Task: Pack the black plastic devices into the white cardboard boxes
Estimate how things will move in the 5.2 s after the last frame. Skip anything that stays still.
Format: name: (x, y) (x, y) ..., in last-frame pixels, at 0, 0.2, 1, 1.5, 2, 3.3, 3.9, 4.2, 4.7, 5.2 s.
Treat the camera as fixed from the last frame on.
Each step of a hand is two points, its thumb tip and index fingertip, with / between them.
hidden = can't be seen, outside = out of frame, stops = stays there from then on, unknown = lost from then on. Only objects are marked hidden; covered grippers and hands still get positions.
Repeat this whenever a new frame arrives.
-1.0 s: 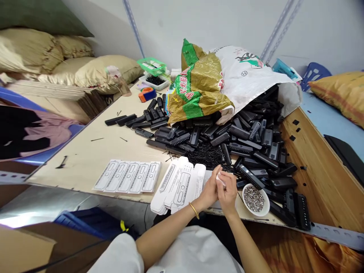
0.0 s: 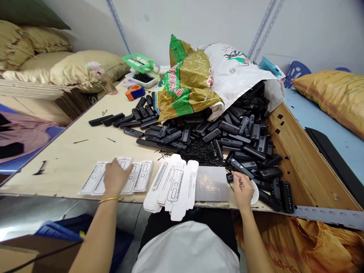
white cardboard box: (132, 178) (115, 178) stops
white cardboard box: hidden hidden hidden hidden hidden hidden (190, 181) (188, 186) (189, 175) (198, 198)
black plastic device: hidden hidden (224, 157) (206, 170) (207, 171) (213, 158) (215, 167) (218, 164) stops
right hand: (236, 176)/(232, 174) (241, 181)/(239, 181) (243, 184)/(242, 185) (218, 181)/(216, 181) (219, 182)/(217, 182) (234, 183)/(231, 184) (226, 173)/(225, 172) (198, 171)/(197, 170) (197, 161)/(200, 166) (208, 171)/(212, 181)

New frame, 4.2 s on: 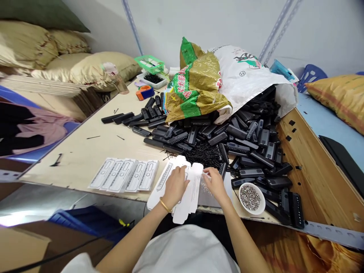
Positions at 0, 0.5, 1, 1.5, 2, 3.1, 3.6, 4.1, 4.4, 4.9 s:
white cardboard box: (192, 190) (194, 178) (202, 203) (207, 204) (209, 206) (207, 205) (205, 214) (209, 192) (201, 174) (204, 175)
black plastic device: (222, 171) (222, 171) (222, 171) (222, 171) (222, 171) (222, 171) (222, 171) (224, 172) (230, 171) (211, 168)
left hand: (190, 181)/(191, 168) (204, 191)/(194, 169) (218, 199)/(218, 197) (213, 177)/(206, 167) (222, 183)/(216, 173) (219, 186)/(206, 167) (217, 188)/(209, 172) (219, 195)/(216, 180) (200, 179)/(196, 167) (209, 183)/(206, 169)
right hand: (203, 174)/(202, 173) (203, 164)/(205, 170) (214, 176)/(217, 186) (220, 177)/(218, 174) (218, 181)/(218, 184) (215, 172)/(215, 175) (216, 182)/(212, 184) (214, 181)/(217, 177) (235, 178)/(237, 171) (221, 159)/(219, 160)

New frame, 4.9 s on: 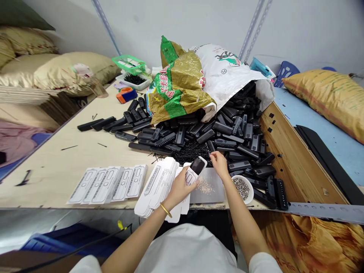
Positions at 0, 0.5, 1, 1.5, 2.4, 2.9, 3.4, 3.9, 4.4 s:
white cardboard box: (193, 174) (204, 173) (207, 172) (209, 171) (205, 172) (205, 176) (84, 186) (89, 184) (94, 182)
black plastic device: (197, 165) (203, 173) (206, 171) (208, 170) hidden hidden hidden hidden hidden
left hand: (199, 180)/(195, 168) (211, 180)/(201, 162) (212, 178)/(203, 161) (213, 180)/(206, 161) (211, 179)/(206, 160) (207, 180)/(203, 164) (129, 175)/(107, 169) unknown
right hand: (210, 156)/(208, 157) (207, 159)/(206, 162) (221, 155)/(220, 157) (217, 167)/(218, 163) (206, 173)/(204, 170) (210, 177)/(207, 170) (225, 173)/(226, 169) (229, 174)/(229, 172) (237, 185)/(237, 187)

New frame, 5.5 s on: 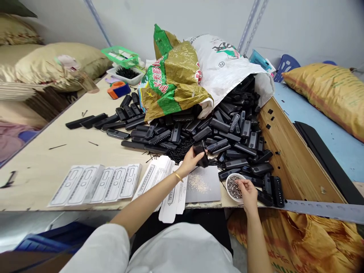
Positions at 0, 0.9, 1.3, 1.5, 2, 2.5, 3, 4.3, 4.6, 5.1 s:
white cardboard box: hidden hidden hidden (179, 182) (179, 185) (187, 204) (196, 209) (183, 164) (180, 173) (172, 167)
black plastic device: (200, 154) (190, 173) (203, 179) (203, 171) (199, 165) (199, 165) (199, 165) (204, 168) (206, 167) (165, 165)
left hand: (205, 152)/(203, 148) (192, 167)/(192, 166) (209, 182)/(206, 173) (212, 171)/(208, 164) (175, 195)/(178, 179) (195, 190)/(205, 189) (203, 184)/(200, 173) (193, 170)/(186, 160) (187, 180)/(183, 168) (182, 170)/(178, 159)
right hand: (238, 180)/(238, 182) (208, 179)/(206, 180) (221, 180)/(222, 178) (228, 177)/(226, 176) (184, 177)/(182, 169) (203, 174)/(209, 175) (205, 171)/(201, 177) (203, 171)/(208, 164) (211, 174)/(213, 164) (194, 171)/(192, 173)

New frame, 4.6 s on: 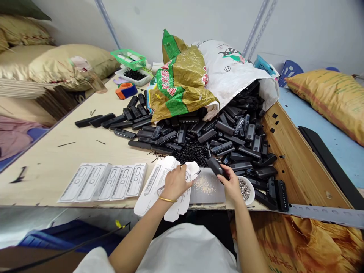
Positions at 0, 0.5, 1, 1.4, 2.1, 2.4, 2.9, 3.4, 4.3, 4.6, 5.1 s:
white cardboard box: (187, 174) (180, 167) (194, 167) (197, 166) (214, 173) (213, 173) (214, 173) (212, 174) (136, 166) (109, 178) (109, 178)
black plastic device: (216, 168) (180, 164) (193, 161) (198, 165) (216, 172) (214, 172) hidden hidden hidden hidden hidden
left hand: (193, 181)/(188, 168) (189, 171)/(185, 159) (202, 163)/(192, 151) (205, 169)/(195, 153) (218, 180)/(210, 160) (218, 181)/(210, 160) (217, 180)/(210, 161) (217, 182)/(213, 168) (156, 160)/(146, 152) (170, 162)/(169, 156) (206, 142)/(206, 136)
right hand: (217, 176)/(218, 166) (199, 172)/(197, 174) (199, 174)/(197, 174) (212, 166)/(209, 166) (225, 172)/(222, 171) (218, 176)/(212, 175) (217, 178)/(212, 181) (211, 172)/(211, 170) (230, 177)/(227, 171) (239, 181)/(238, 182) (242, 181)/(241, 181)

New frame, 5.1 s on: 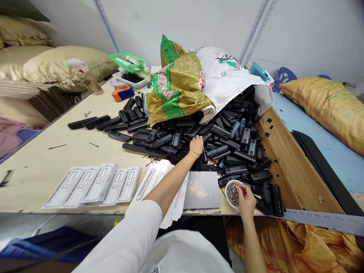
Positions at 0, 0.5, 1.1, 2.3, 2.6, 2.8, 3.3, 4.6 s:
white cardboard box: hidden hidden hidden hidden hidden (177, 195) (180, 187) (192, 211)
black plastic device: (204, 137) (198, 131) (192, 175) (193, 178) (195, 174) (209, 185) (204, 174) (204, 174)
left hand: (202, 145)/(202, 139) (200, 142)/(202, 137) (187, 167)/(189, 167) (190, 169)/(188, 170) (194, 176)/(191, 170) (211, 188)/(208, 179) (189, 191)/(183, 173) (199, 189)/(188, 172)
right hand: (238, 186)/(237, 186) (229, 182)/(229, 180) (210, 185)/(208, 185) (209, 186)/(206, 188) (218, 189)/(219, 185) (228, 187)/(228, 185) (188, 180)/(185, 176) (199, 176)/(197, 180)

